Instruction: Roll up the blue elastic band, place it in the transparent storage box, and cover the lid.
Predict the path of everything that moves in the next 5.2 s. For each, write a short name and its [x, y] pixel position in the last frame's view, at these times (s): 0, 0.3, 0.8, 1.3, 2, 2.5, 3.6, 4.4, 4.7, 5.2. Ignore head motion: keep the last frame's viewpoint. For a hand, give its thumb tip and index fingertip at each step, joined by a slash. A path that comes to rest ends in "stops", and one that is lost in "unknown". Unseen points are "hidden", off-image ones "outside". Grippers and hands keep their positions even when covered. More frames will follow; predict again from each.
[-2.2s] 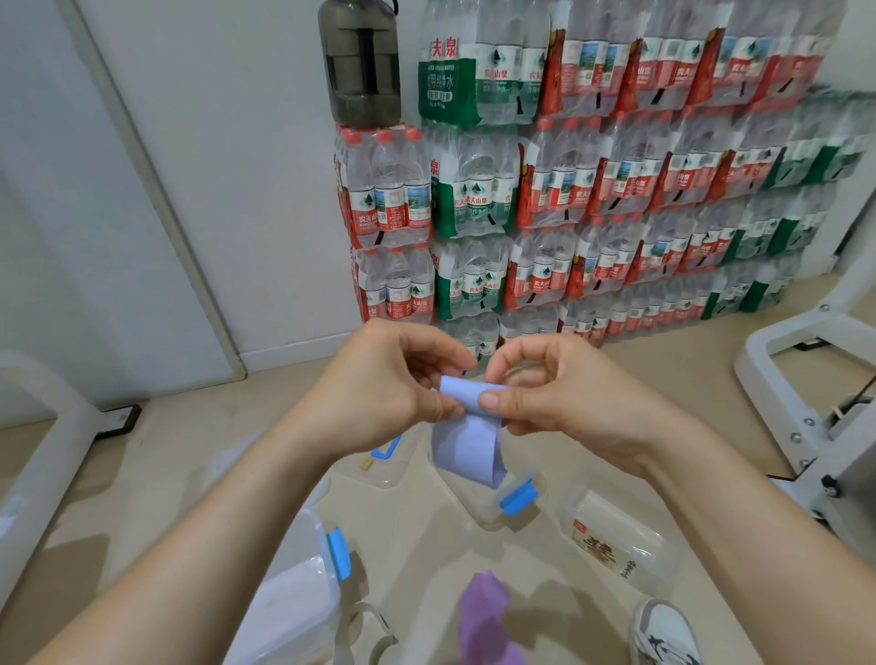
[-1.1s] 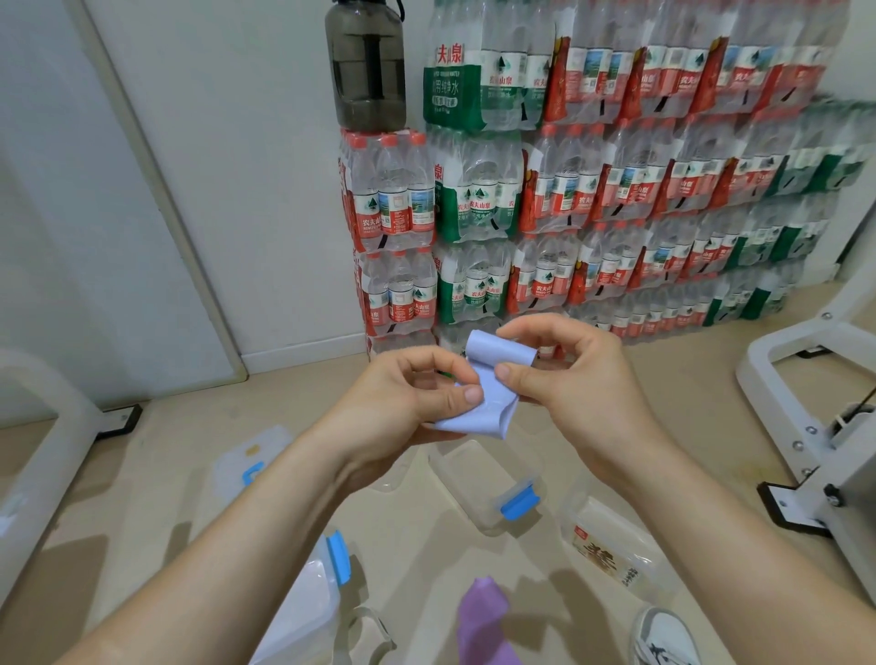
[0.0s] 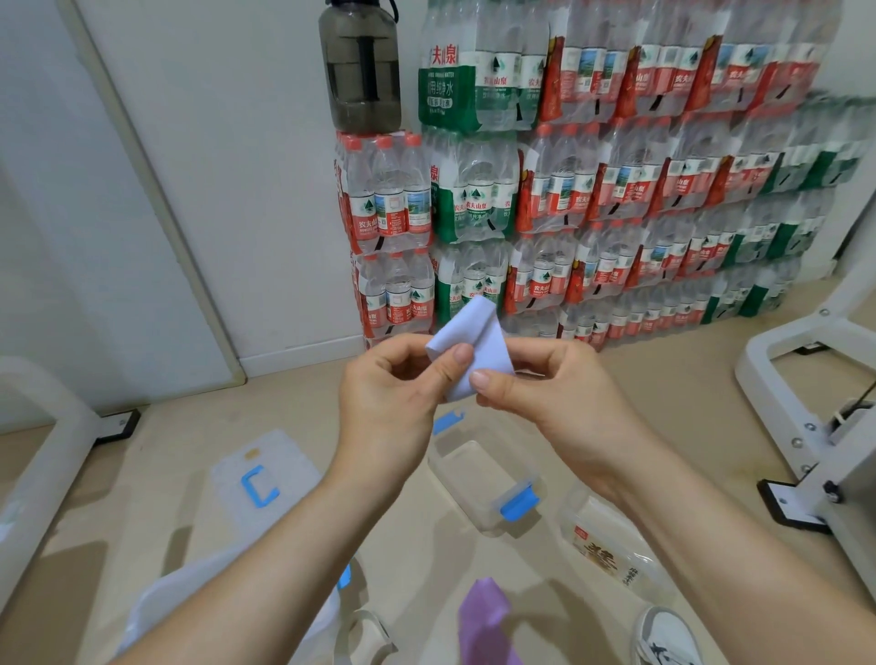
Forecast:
blue elastic band: [472, 346] [476, 364] [488, 411] [492, 408] [474, 367] [467, 383] [490, 365] [428, 385] [285, 349] outside
left hand: [468, 347]/[462, 362] [457, 350]/[461, 359] [497, 483]/[552, 350] [551, 472]/[554, 363] [463, 403]/[456, 385] [459, 390]/[455, 374] [509, 420]/[499, 312] [430, 368]/[430, 350] [295, 394]/[271, 342] outside/[86, 464]
right hand: [469, 378]/[459, 358] [482, 387]/[499, 315] [500, 435]/[477, 352] [524, 412]/[467, 369] [497, 378]/[487, 328] [471, 399]/[454, 365] [489, 354]/[490, 324] [411, 411]/[404, 358] [274, 390]/[276, 348] outside

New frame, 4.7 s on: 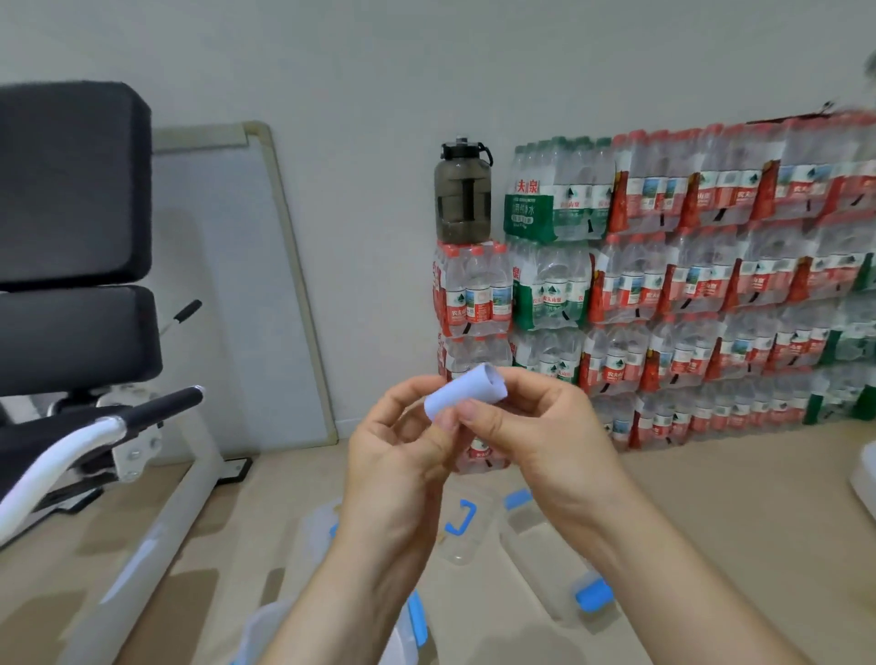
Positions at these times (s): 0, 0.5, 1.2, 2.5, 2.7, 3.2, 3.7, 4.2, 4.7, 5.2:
blue elastic band: [465, 392] [373, 518] [368, 547] [359, 614] [338, 628] [317, 651] [313, 655] [318, 661] stops
large translucent storage box with blue latches: [397, 633] [397, 633] [397, 633] [377, 618] [381, 617] [394, 620] [397, 624] [399, 626] [393, 650] [393, 650]
large frosted lid with blue handle: [316, 535] [316, 535] [316, 535] [316, 535] [316, 535] [316, 535] [316, 535] [316, 535] [316, 535] [326, 500]
left hand: [466, 417]/[455, 389] [429, 593]/[395, 431] [370, 552]/[371, 507] outside/[289, 646] [293, 656]/[293, 636] [297, 663]/[297, 640] [296, 658]/[297, 634] [287, 641]/[291, 618] [308, 550]/[316, 552] [332, 570]/[335, 571]
right hand: [455, 414]/[451, 393] [343, 507]/[346, 509] [363, 557]/[362, 532] [365, 606]/[352, 599] [346, 617]/[332, 614] [308, 648]/[315, 648] [319, 649]/[316, 648] [322, 640]/[329, 648] [363, 501]/[364, 505] [380, 538]/[387, 543]

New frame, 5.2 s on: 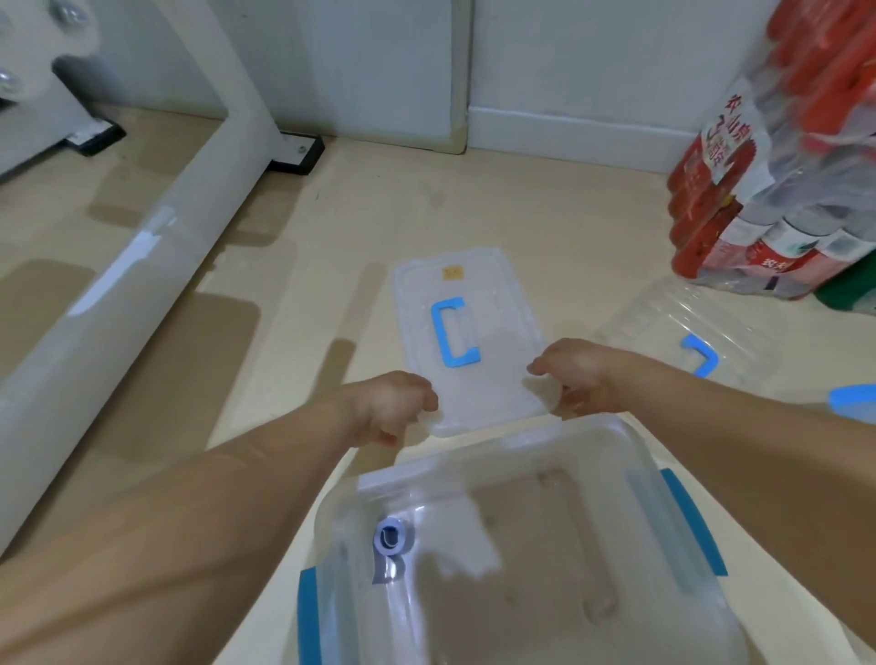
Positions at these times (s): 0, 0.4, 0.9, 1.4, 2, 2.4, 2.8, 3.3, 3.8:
large frosted lid with blue handle: [469, 337] [463, 254] outside [502, 588] [517, 589] [519, 573] [513, 580] [514, 572] [509, 550]
left hand: [432, 403]/[436, 396] [374, 301]/[373, 280] outside [274, 628]/outside outside/[370, 645] [344, 656]/[298, 600] [333, 650]/outside outside/[334, 632] [335, 643]/[312, 570]
right hand: [528, 371]/[535, 376] [576, 254]/[591, 233] outside/[844, 358] [699, 566]/[676, 549] [693, 579]/[699, 583] [687, 586]/[686, 559] [693, 579]/[696, 583] [681, 576]/[665, 503] [667, 565]/[667, 475]

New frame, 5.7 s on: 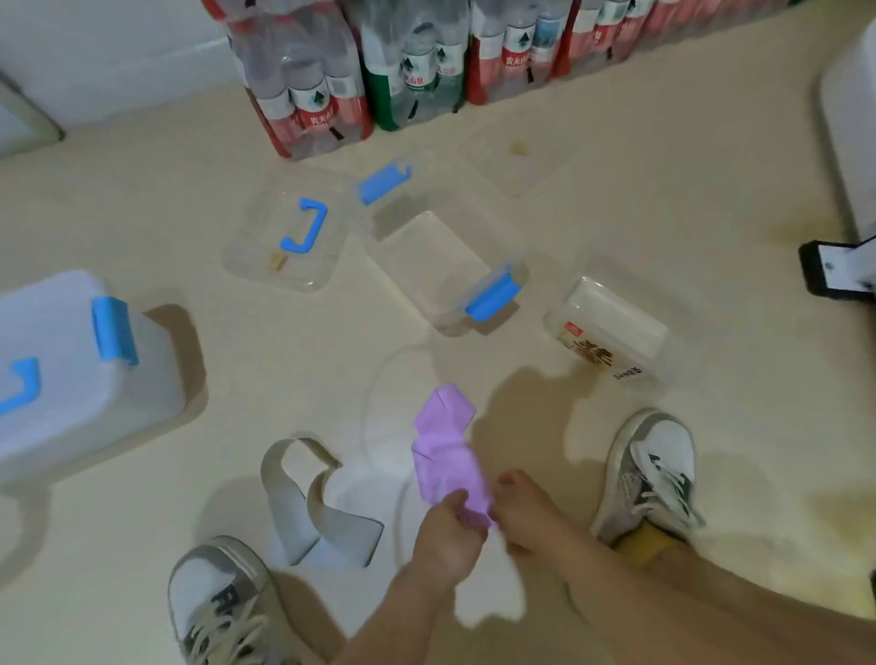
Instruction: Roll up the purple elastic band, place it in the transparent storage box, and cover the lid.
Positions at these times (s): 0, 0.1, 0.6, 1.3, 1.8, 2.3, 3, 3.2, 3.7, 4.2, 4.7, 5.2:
purple elastic band: [448, 455] [455, 444] [435, 391] hidden hidden hidden hidden hidden hidden hidden hidden hidden
left hand: [489, 524]/[479, 499] [493, 525]/[502, 509] [414, 239]/[369, 352] unknown
right hand: [494, 510]/[485, 490] [483, 517]/[474, 516] [341, 130]/[319, 213] unknown

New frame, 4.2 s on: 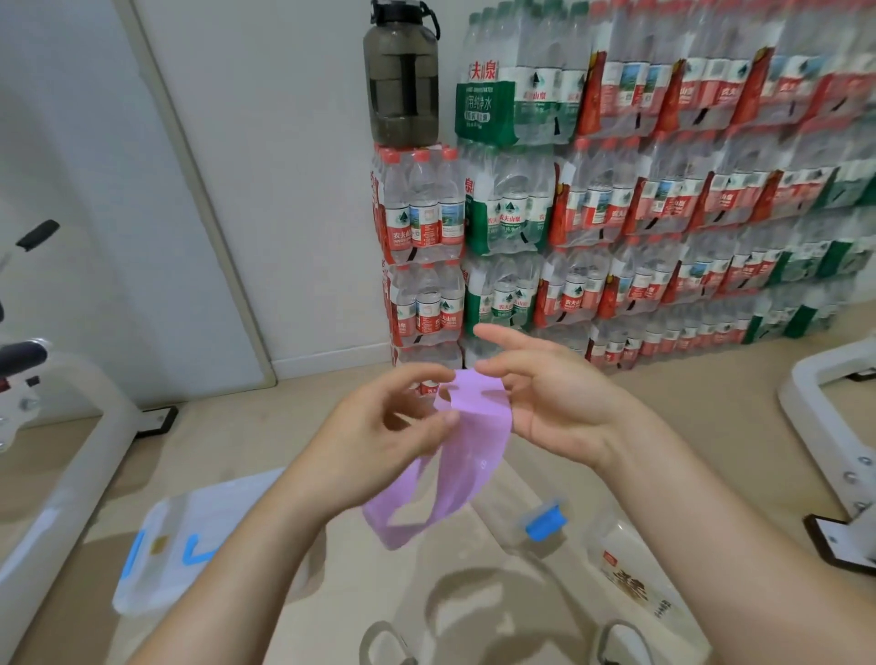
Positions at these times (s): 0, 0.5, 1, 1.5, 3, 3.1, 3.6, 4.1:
purple elastic band: [456, 455] [448, 472] [447, 449] [492, 394] [469, 343] [486, 357] [494, 417] [383, 455]
left hand: [464, 416]/[463, 377] [433, 402]/[440, 390] [421, 370]/[423, 380] [497, 488]/[494, 487] [346, 403]/[357, 309] [358, 430]/[379, 363] [428, 361]/[437, 345] [341, 323]/[344, 314]
right hand: [471, 373]/[459, 327] [446, 373]/[434, 388] [425, 397]/[414, 378] [491, 300]/[491, 300] [566, 294]/[557, 289] [570, 280]/[556, 278] [458, 357]/[470, 378] [398, 524]/[383, 509]

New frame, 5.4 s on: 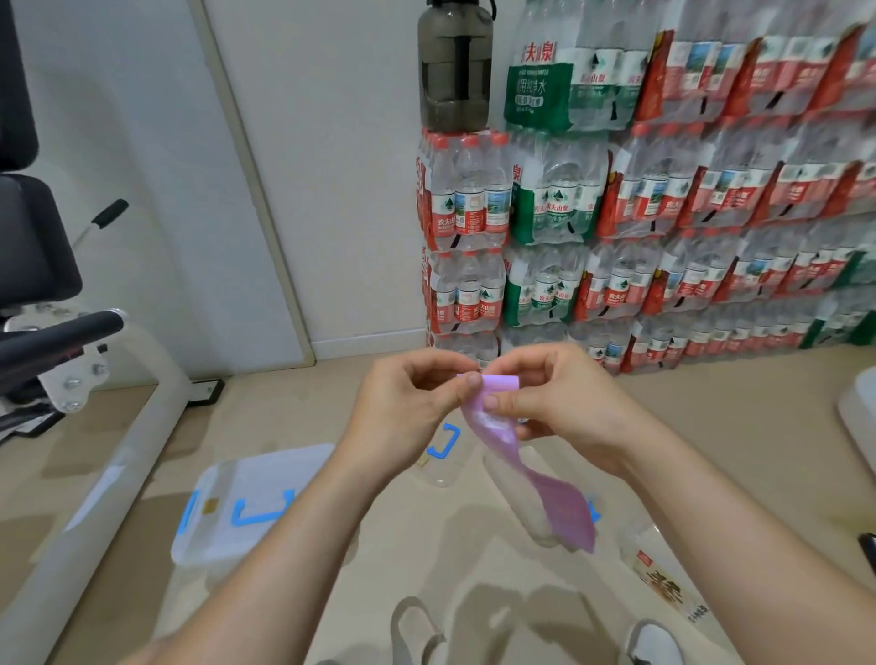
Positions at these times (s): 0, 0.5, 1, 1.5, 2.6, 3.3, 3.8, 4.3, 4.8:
purple elastic band: [523, 459] [464, 452] [469, 463] [468, 471] [464, 471] [468, 461] [456, 453] [448, 458] [464, 441]
left hand: [477, 380]/[480, 372] [456, 369]/[459, 376] [452, 377]/[463, 369] [443, 374]/[474, 364] [457, 379]/[462, 370] [468, 369]/[473, 362] [462, 381]/[460, 363] [457, 364]/[462, 363] [458, 382]/[465, 373]
right hand: [478, 404]/[475, 387] [475, 384]/[471, 373] [482, 374]/[466, 365] [480, 376]/[460, 366] [482, 371]/[470, 364] [477, 370]/[470, 363] [463, 374]/[462, 356] [463, 375]/[451, 363] [459, 392]/[458, 380]

